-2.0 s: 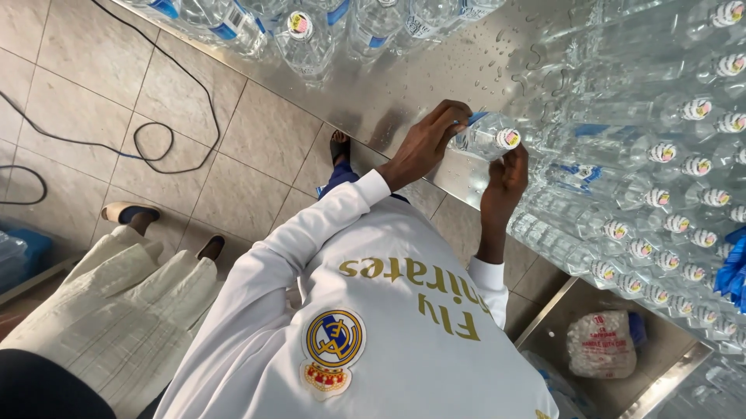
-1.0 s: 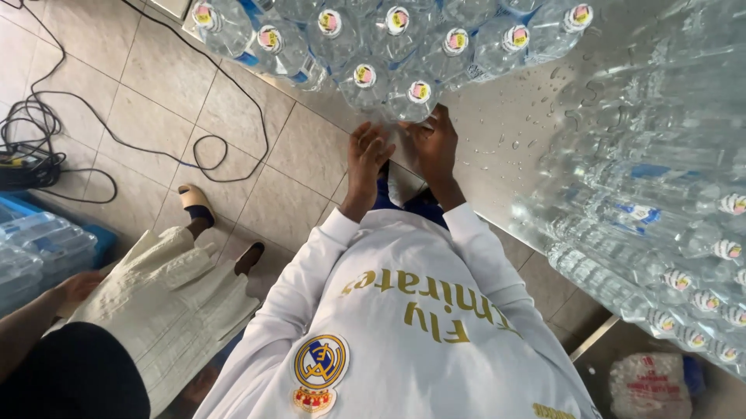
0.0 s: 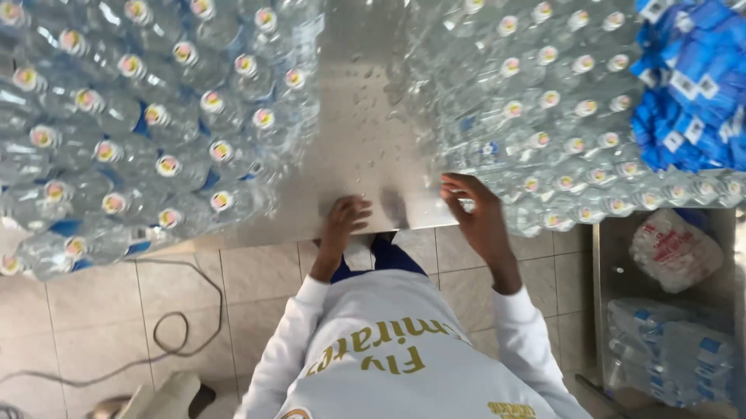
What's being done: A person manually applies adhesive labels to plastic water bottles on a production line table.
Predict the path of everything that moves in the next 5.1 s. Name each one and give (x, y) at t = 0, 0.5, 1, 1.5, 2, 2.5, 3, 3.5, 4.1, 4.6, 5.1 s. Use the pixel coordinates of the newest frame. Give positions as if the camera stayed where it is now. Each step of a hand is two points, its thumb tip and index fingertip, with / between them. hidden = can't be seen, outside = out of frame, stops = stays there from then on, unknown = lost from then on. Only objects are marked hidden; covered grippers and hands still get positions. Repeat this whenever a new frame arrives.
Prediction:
clear water bottle: hidden hidden outside outside (415, 117) hidden hidden hidden hidden hidden hidden
blue and white label sleeve: hidden hidden hidden hidden (730, 105) (486, 155) (429, 158) (454, 186) (472, 178) (459, 180) (443, 193)
left hand: (357, 202)/(358, 194) (435, 54)/outside outside outside (415, 133)/(407, 72) (460, 198)/(434, 143) (406, 168)/(417, 160) (456, 172)/(455, 178) (465, 169)/(467, 168) (469, 185)/(452, 163) (449, 174)/(443, 166)
right hand: (444, 194)/(443, 175) (675, 220)/(676, 208) (678, 212)/(672, 206) (678, 137)/(688, 123) (732, 116)/(734, 111) (502, 155)/(510, 149) (452, 151)/(440, 143) (444, 177)/(457, 177) (481, 145)/(482, 160) (471, 163)/(478, 138) (447, 185)/(448, 161)

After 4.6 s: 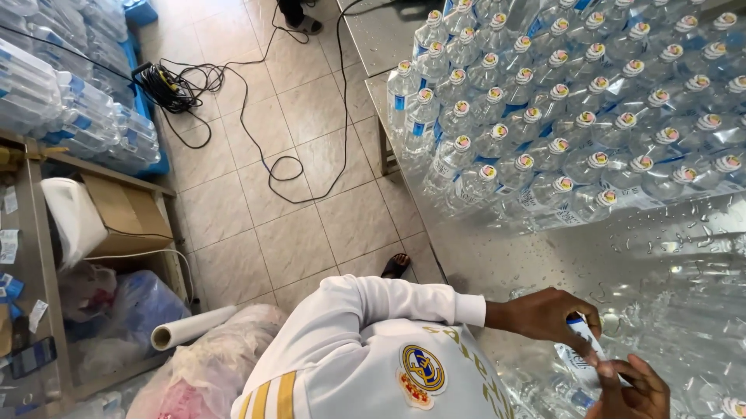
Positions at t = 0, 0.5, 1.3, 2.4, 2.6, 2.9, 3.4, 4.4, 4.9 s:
blue and white label sleeve: (582, 351) (558, 339) (556, 325) (574, 336) (567, 343) (570, 354) (572, 353) (587, 368) (571, 372)
left hand: (593, 358)/(596, 339) (595, 332)/(590, 329) (582, 323)/(572, 315) (574, 332)/(585, 327) (566, 311)/(580, 322) (566, 353)/(593, 340) (574, 346)/(614, 329) (577, 363)/(602, 349) (595, 318)/(622, 325)
right hand: (607, 359)/(633, 360) (565, 343)/(590, 336) (562, 331)/(583, 331) (599, 351)/(601, 352) (593, 358)/(596, 361) (594, 365)/(590, 363) (622, 391)/(606, 374) (600, 386)/(592, 379) (595, 385)/(594, 377)

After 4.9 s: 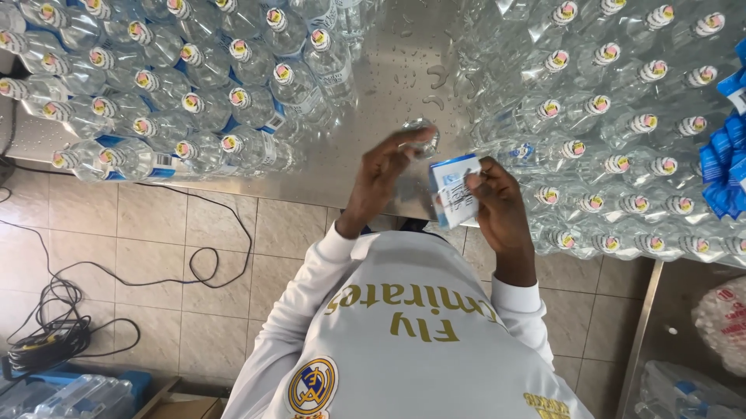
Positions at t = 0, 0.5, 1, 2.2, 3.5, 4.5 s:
clear water bottle: (418, 139) (414, 146) (394, 168) (406, 166) stops
blue and white label sleeve: (456, 190) (437, 142) (401, 158) (406, 156) (406, 155) (400, 162)
left hand: (412, 149)/(431, 129) (424, 176)/(417, 124) (399, 187)/(389, 123) (398, 166)/(404, 126) (389, 161)/(395, 135) (380, 161)/(388, 141)
right hand: (475, 179)/(470, 171) (435, 154)/(435, 145) (395, 182)/(393, 166) (420, 163)/(416, 138) (423, 157)/(418, 134) (427, 163)/(422, 141)

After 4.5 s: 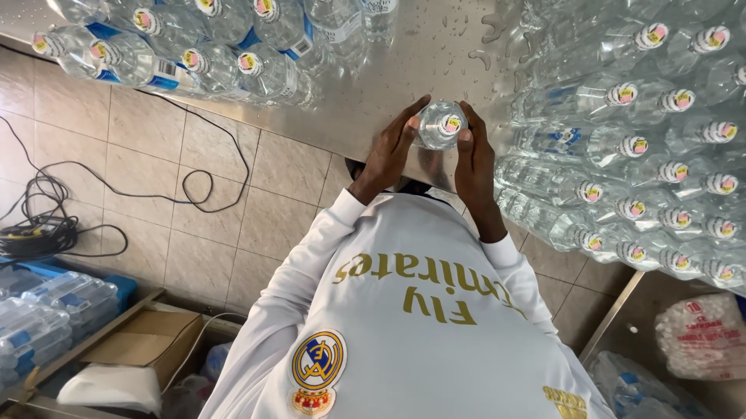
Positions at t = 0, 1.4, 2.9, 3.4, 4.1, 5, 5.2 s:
clear water bottle with blue label: (269, 74) (269, 74) (269, 74) (269, 74) (269, 74) (261, 76) (238, 73)
clear water bottle: (439, 126) (302, 135) (122, 89) (79, 59) (17, 13) stops
blue and white label sleeve: (436, 123) (344, 128) hidden hidden hidden hidden hidden
clear water bottle with blue label: (217, 73) (217, 73) (217, 73) (217, 73) (217, 73) (195, 74) (173, 69)
clear water bottle with blue label: (136, 63) (136, 63) (140, 60) (90, 21) hidden hidden hidden
left hand: (415, 118)/(428, 95) (314, 121)/(318, 117) (182, 90)/(97, 86) (133, 56)/(49, 53) (128, 67)/(57, 48) (253, 95)/(149, 56) (237, 92)/(135, 49)
right hand: (469, 131)/(466, 103) (345, 147)/(360, 117) (201, 120)/(220, 122) (172, 98)/(195, 107) (199, 139)/(197, 131) (247, 114)/(260, 93) (237, 106)/(254, 70)

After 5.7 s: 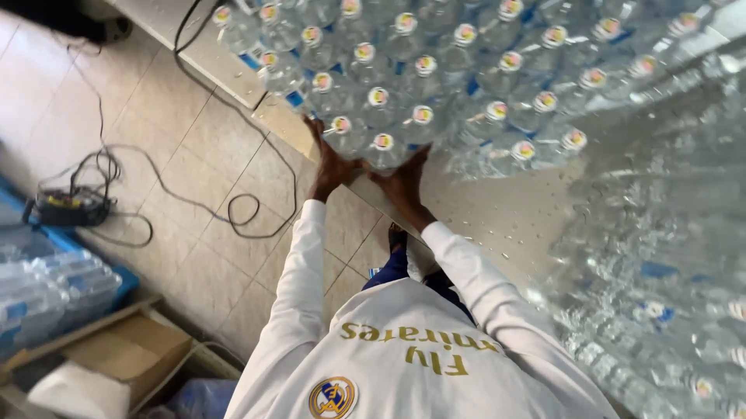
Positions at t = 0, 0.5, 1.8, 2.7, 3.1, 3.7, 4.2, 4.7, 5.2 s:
clear water bottle with blue label: (384, 147) (384, 164) stops
clear water bottle: hidden hidden (664, 226) (585, 275) stops
blue and white label sleeve: hidden hidden hidden outside (658, 352) (634, 343) (614, 337) (640, 352) (627, 342)
clear water bottle with blue label: (346, 134) (351, 152) stops
left hand: (377, 164)/(311, 110) (435, 233)/(424, 210) (665, 251)/(703, 215) (744, 397)/outside (643, 314)/(644, 327) (639, 307)/(607, 332) (562, 245)/(570, 243) (481, 158)/(489, 149) (570, 288)/(580, 264)
right hand: (364, 177)/(428, 139) (496, 271)/(506, 250) outside outside (679, 340)/(692, 354) (619, 322)/(613, 344) (622, 344)/(647, 347) (643, 353)/(668, 359) (627, 349)/(652, 345)

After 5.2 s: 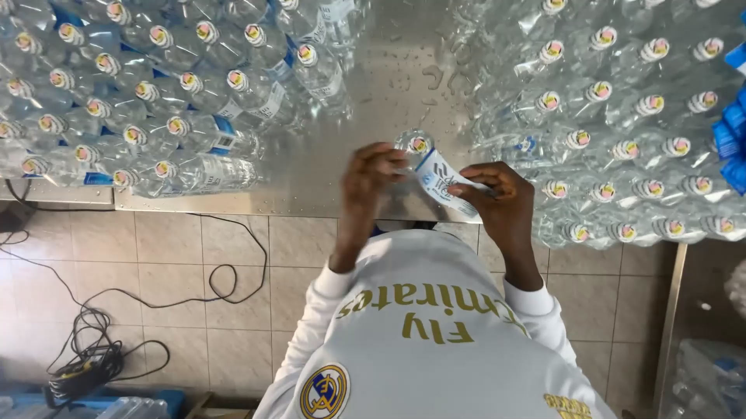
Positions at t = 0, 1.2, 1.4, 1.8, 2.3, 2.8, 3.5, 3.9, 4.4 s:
blue and white label sleeve: (444, 183) (443, 200) (445, 207) (422, 200) (425, 138) (418, 139) (417, 140) (418, 137) (419, 133)
left hand: (380, 169)/(380, 144) (406, 174)/(415, 154) (416, 177)/(427, 165) (410, 176)/(421, 153) (430, 139)/(409, 145) (408, 145)/(412, 133) (399, 147)/(410, 123) (397, 147)/(404, 126) (400, 146)/(408, 116)
right hand: (447, 188)/(463, 172) (459, 176)/(457, 178) (462, 177)/(461, 184) (442, 194)/(443, 184) (432, 166)/(437, 159) (437, 160)/(435, 144) (439, 155)/(431, 127) (441, 151)/(435, 121) (439, 137)/(432, 119)

